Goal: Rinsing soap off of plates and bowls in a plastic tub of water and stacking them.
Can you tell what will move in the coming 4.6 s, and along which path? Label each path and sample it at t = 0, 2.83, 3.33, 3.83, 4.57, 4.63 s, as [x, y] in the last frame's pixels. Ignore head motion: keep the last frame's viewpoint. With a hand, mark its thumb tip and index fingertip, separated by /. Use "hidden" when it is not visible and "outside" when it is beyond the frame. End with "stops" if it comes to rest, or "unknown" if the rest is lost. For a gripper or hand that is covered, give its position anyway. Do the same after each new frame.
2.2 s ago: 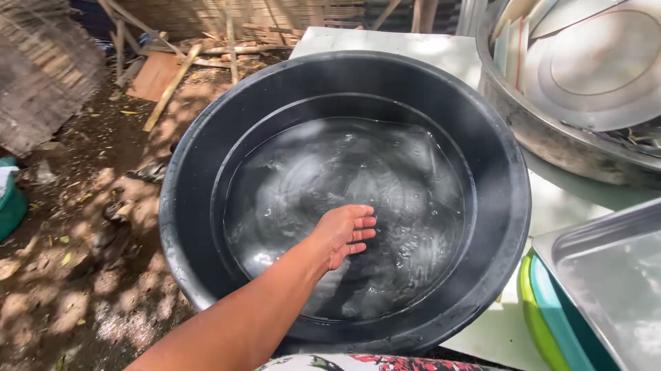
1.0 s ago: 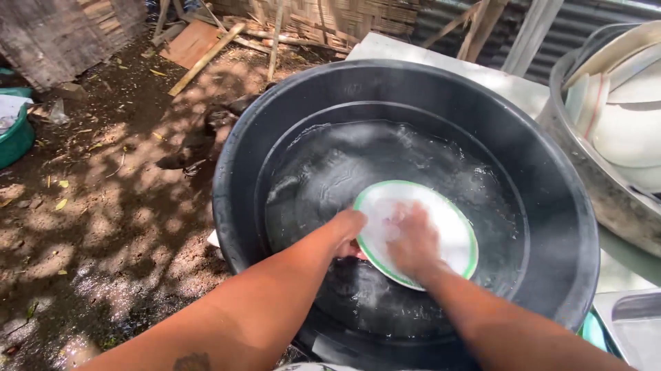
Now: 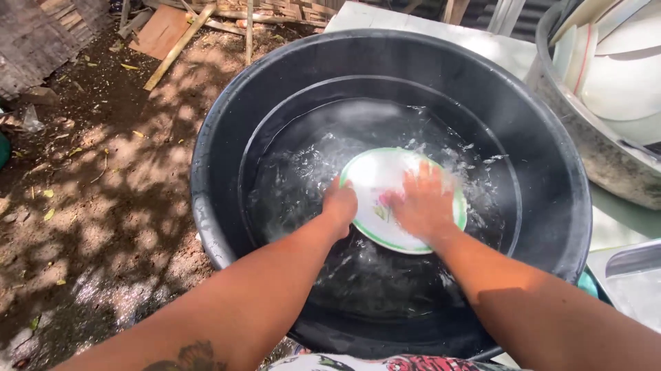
white floral plate with green rim: [403, 200] [391, 185] [392, 184] [400, 189] [393, 195] [398, 199]
left hand: [346, 185]/[346, 178] [352, 207]/[352, 193] [354, 205]/[354, 191] [358, 207]/[360, 191] [347, 185]/[342, 175] [347, 187]/[338, 177]

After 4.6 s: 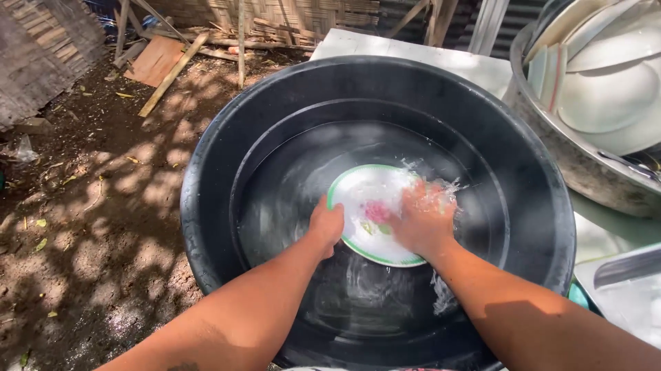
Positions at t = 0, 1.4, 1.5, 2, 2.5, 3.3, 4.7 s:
white floral plate with green rim: [388, 214] [392, 220] [398, 218] [396, 222] [390, 211] [400, 223] [380, 230]
left hand: [337, 205]/[329, 195] [344, 209]/[343, 203] [347, 210]/[345, 204] [343, 208]/[343, 202] [338, 208]/[337, 200] [356, 221]/[337, 195] [364, 231]/[354, 195]
right hand: [374, 223]/[383, 197] [366, 228]/[368, 197] [370, 224]/[378, 194] [369, 218]/[375, 190] [366, 224]/[366, 197] [369, 240]/[367, 220] [398, 224]/[398, 191]

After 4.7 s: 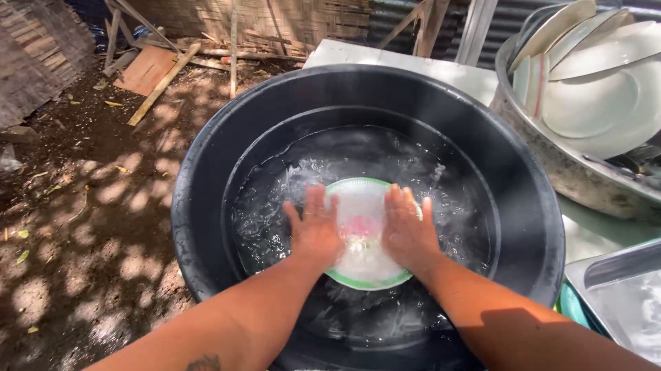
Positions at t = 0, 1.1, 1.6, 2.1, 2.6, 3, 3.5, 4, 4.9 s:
white floral plate with green rim: [367, 233] [361, 230] [366, 231] [360, 225] [367, 227] [382, 226] [364, 218] [400, 229] [397, 228]
left hand: [350, 234]/[342, 199] [351, 244]/[348, 209] [345, 241]/[345, 210] [336, 236]/[341, 206] [350, 238]/[349, 209] [355, 243]/[358, 215] [351, 238]/[341, 209] [359, 245]/[356, 226] [371, 245]/[359, 237]
right hand: [385, 228]/[385, 196] [379, 236]/[375, 203] [370, 241]/[369, 208] [379, 236]/[377, 205] [378, 232]/[377, 201] [371, 235]/[365, 208] [380, 227]/[384, 192] [374, 225]/[373, 196] [381, 233]/[370, 203]

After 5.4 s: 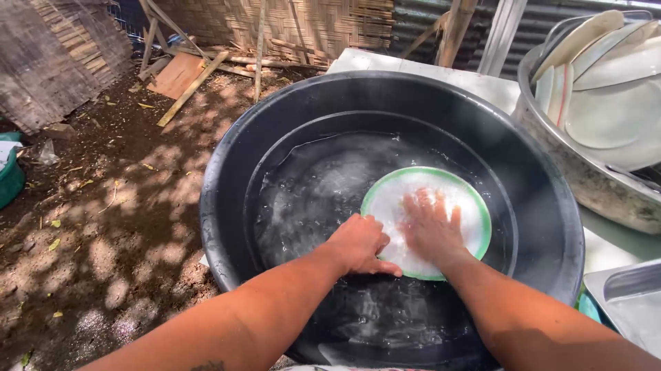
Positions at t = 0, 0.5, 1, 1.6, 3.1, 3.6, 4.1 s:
white floral plate with green rim: [426, 223] [377, 230] [397, 220] [419, 234] [369, 200] [380, 218] [380, 218]
steel tray stacked on teal and lime plastic basins: [628, 311] [628, 311] [628, 311] [628, 311] hidden outside outside
left hand: [397, 276]/[376, 255] [391, 258]/[371, 229] [400, 258]/[384, 228] [387, 251]/[380, 218] [425, 241]/[421, 207] [626, 301]/[623, 248] outside/[643, 249]
right hand: [392, 234]/[393, 202] [382, 243]/[371, 228] [408, 257]/[390, 231] [419, 243]/[417, 221] unknown

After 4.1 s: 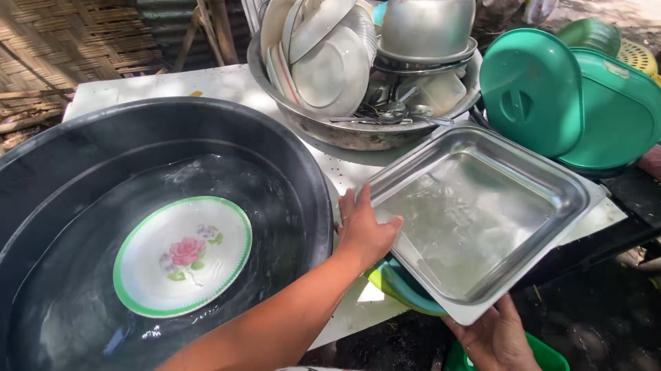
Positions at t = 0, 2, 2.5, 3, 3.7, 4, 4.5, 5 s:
white floral plate with green rim: [183, 256] [183, 256] [183, 256] [183, 256] [187, 266] [214, 249] [191, 255] [221, 251]
steel tray stacked on teal and lime plastic basins: [473, 218] [561, 160] [612, 158] [525, 182] hidden hidden hidden hidden
left hand: [399, 222]/[364, 186] [486, 186]/[452, 187] [523, 178]/[477, 176] [391, 163]/[376, 156] [147, 290]/[124, 286] [150, 267]/[161, 262] [182, 273]/[161, 252] [182, 278]/[180, 266]

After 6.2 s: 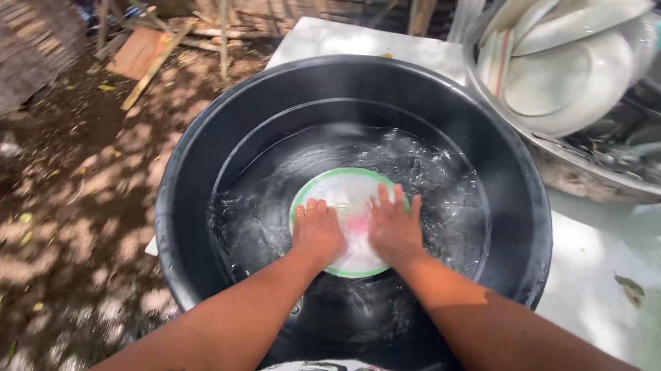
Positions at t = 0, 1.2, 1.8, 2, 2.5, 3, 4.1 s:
white floral plate with green rim: [351, 222] [379, 232] [379, 236] [368, 232] [362, 228] [362, 227] [377, 194]
left hand: [336, 232]/[328, 214] [347, 233]/[343, 212] [352, 249]/[352, 212] [339, 245]/[338, 209] [337, 246]/[335, 208] [338, 237]/[343, 201] [329, 205]/[328, 194]
right hand: [373, 222]/[374, 195] [375, 226]/[378, 199] [383, 233]/[393, 201] [378, 243]/[385, 212] [374, 236]/[376, 205] [367, 230]/[368, 221] [423, 178]/[433, 173]

